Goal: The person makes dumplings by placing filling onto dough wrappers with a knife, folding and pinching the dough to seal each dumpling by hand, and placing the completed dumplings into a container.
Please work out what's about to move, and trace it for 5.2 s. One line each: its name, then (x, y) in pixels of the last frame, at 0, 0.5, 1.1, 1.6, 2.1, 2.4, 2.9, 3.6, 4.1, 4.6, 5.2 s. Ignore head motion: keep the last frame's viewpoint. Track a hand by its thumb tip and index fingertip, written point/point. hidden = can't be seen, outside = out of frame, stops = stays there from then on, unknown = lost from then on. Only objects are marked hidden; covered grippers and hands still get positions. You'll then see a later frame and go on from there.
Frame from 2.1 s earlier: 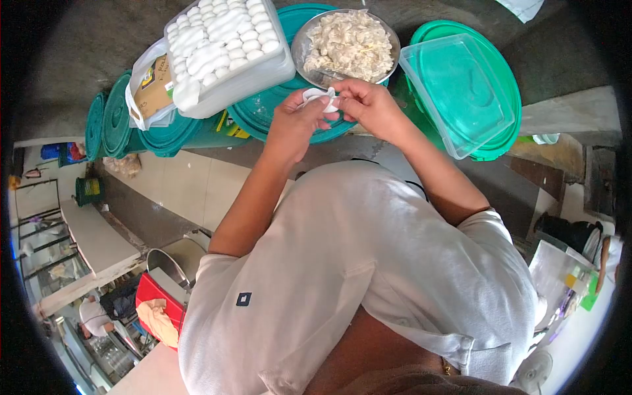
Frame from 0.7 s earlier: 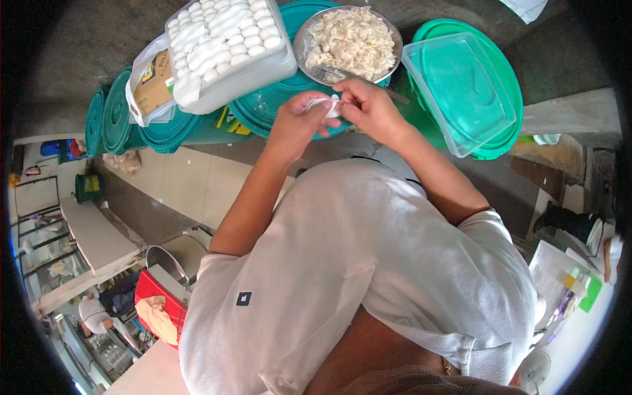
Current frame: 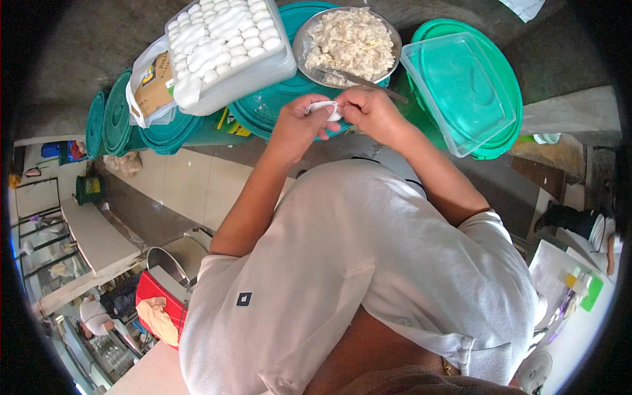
left hand: (332, 108)/(333, 105) (328, 110)/(330, 108) (329, 114)/(333, 113) (325, 114)/(329, 113) (325, 114)/(330, 112) (328, 117)/(332, 116) (325, 111)/(329, 110) (313, 97)/(326, 101) (317, 99)/(331, 104) stops

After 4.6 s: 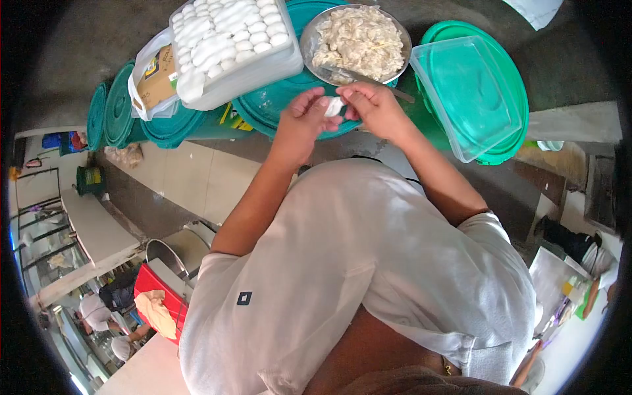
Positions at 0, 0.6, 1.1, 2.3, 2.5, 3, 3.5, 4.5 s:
white dumpling wrapper: (211, 50) (211, 50) (211, 50) (211, 50) (211, 50) (211, 50) (204, 53) (307, 108)
left hand: (326, 98)/(336, 98) (327, 98)/(338, 98) (319, 98)/(327, 97) (219, 129)/(228, 129) (208, 137)/(219, 136) (206, 136)/(215, 136) (213, 140)/(221, 139) (305, 93)/(312, 98)
right hand: (344, 99)/(341, 105) (343, 103)/(341, 108) (333, 103)/(330, 103) outside outside outside (203, 44)/(205, 37) (378, 93)/(377, 84)

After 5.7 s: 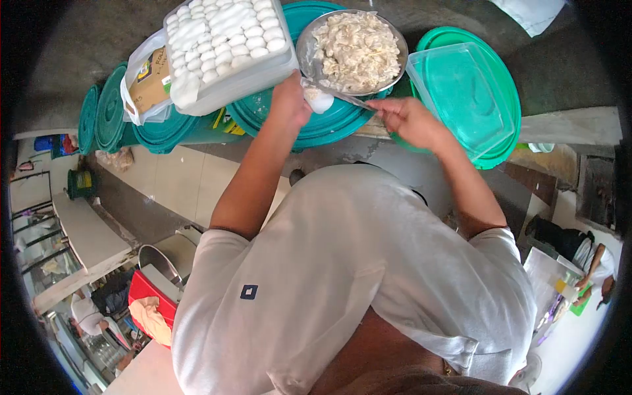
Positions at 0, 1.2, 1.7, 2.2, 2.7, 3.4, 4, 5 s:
white dumpling wrapper: (318, 99) (312, 90) (315, 93) (324, 92) (326, 103) (323, 116) (329, 116) (332, 121)
metal table knife: (355, 102) (364, 86) stops
left hand: (298, 69)/(307, 66) (288, 63)/(307, 65) (294, 71)/(318, 70) (319, 80)/(331, 81) (333, 101)/(335, 95) (325, 111)/(331, 109) (329, 113)/(332, 110) (330, 114)/(334, 114)
right hand: (384, 122)/(369, 109) (384, 100)/(381, 91) (335, 108)/(340, 103) (345, 98)/(345, 97) (344, 106)/(341, 107) (340, 118)/(339, 115) stops

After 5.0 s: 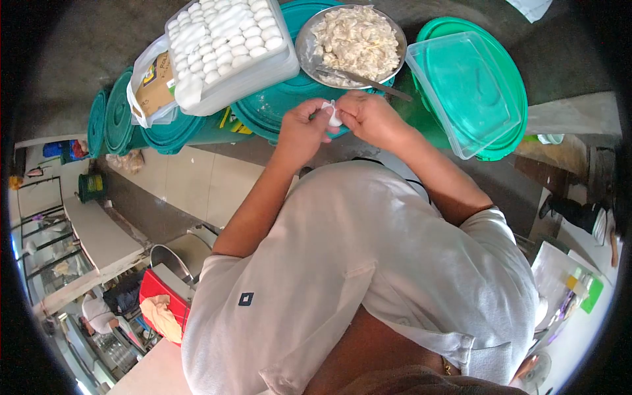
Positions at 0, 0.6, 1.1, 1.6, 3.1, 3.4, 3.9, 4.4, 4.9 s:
white dumpling wrapper: (332, 115) (334, 113) (335, 111) (337, 114) (294, 95) (261, 82) hidden hidden hidden
left hand: (328, 108)/(332, 107) (326, 107)/(332, 106) (322, 100)/(335, 105) (327, 103)/(339, 105) (281, 93)/(290, 91) (244, 104)/(256, 102) (202, 141)/(212, 140) (187, 148)/(195, 147) (174, 101)/(180, 106)
right hand: (340, 115)/(338, 107) (342, 112)/(340, 108) (343, 107)/(340, 107) (340, 108)/(336, 112) (307, 100)/(304, 88) (266, 86)/(263, 72) outside outside (237, 11)/(242, 4)

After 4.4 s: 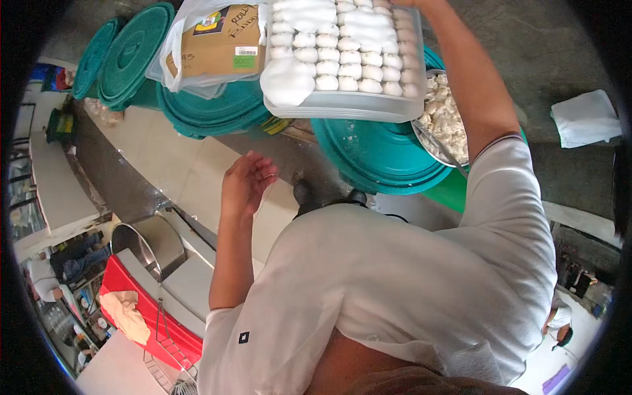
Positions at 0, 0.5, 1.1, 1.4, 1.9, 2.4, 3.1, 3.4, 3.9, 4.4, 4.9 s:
white dumpling wrapper: (287, 82) (286, 83) (357, 78) (417, 133) (416, 168) (400, 153) (413, 146) (424, 142) (436, 136) (432, 130) (453, 152)
metal table knife: (440, 148) (440, 148) (434, 145) (450, 158) (438, 149) (447, 157) (453, 180) (460, 181) (462, 174) (473, 177) (459, 167)
left hand: (248, 153)/(259, 155) (264, 88)/(262, 95) (334, 58)/(334, 46) (415, 124)/(413, 95) (422, 165)/(423, 155) (403, 137)/(403, 133) (413, 131)/(413, 122) (428, 126)/(429, 120) (439, 121)/(444, 117) (432, 114)/(436, 110) (459, 133)/(464, 132)
right hand: outside (426, 48)/(424, 39) (457, 179)/(455, 168) (473, 185)/(468, 174) (462, 173)/(455, 163) (466, 175)/(459, 163) (474, 213)/(471, 198) (481, 212)/(478, 198) (480, 211)/(478, 197) (483, 200)/(482, 187) (466, 182)/(470, 171)

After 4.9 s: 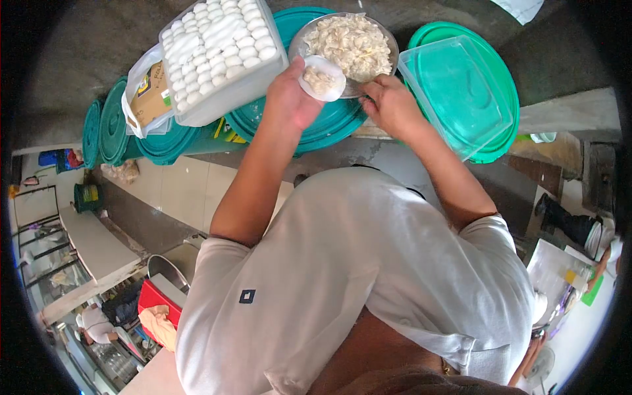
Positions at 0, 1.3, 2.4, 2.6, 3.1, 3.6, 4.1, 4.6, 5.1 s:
white dumpling wrapper: (322, 79) (323, 96) (323, 109) (323, 112) (321, 118) (325, 120) stops
left hand: (298, 58)/(319, 54) (329, 99)/(327, 89) (322, 104)/(325, 98) (323, 108)/(326, 103) (323, 114)/(325, 110) (319, 113)/(322, 109) (323, 115)/(324, 111) stops
right hand: (366, 101)/(363, 87) (344, 100)/(342, 99) (341, 108)/(338, 104) (338, 111)/(336, 107) (337, 117)/(334, 113) stops

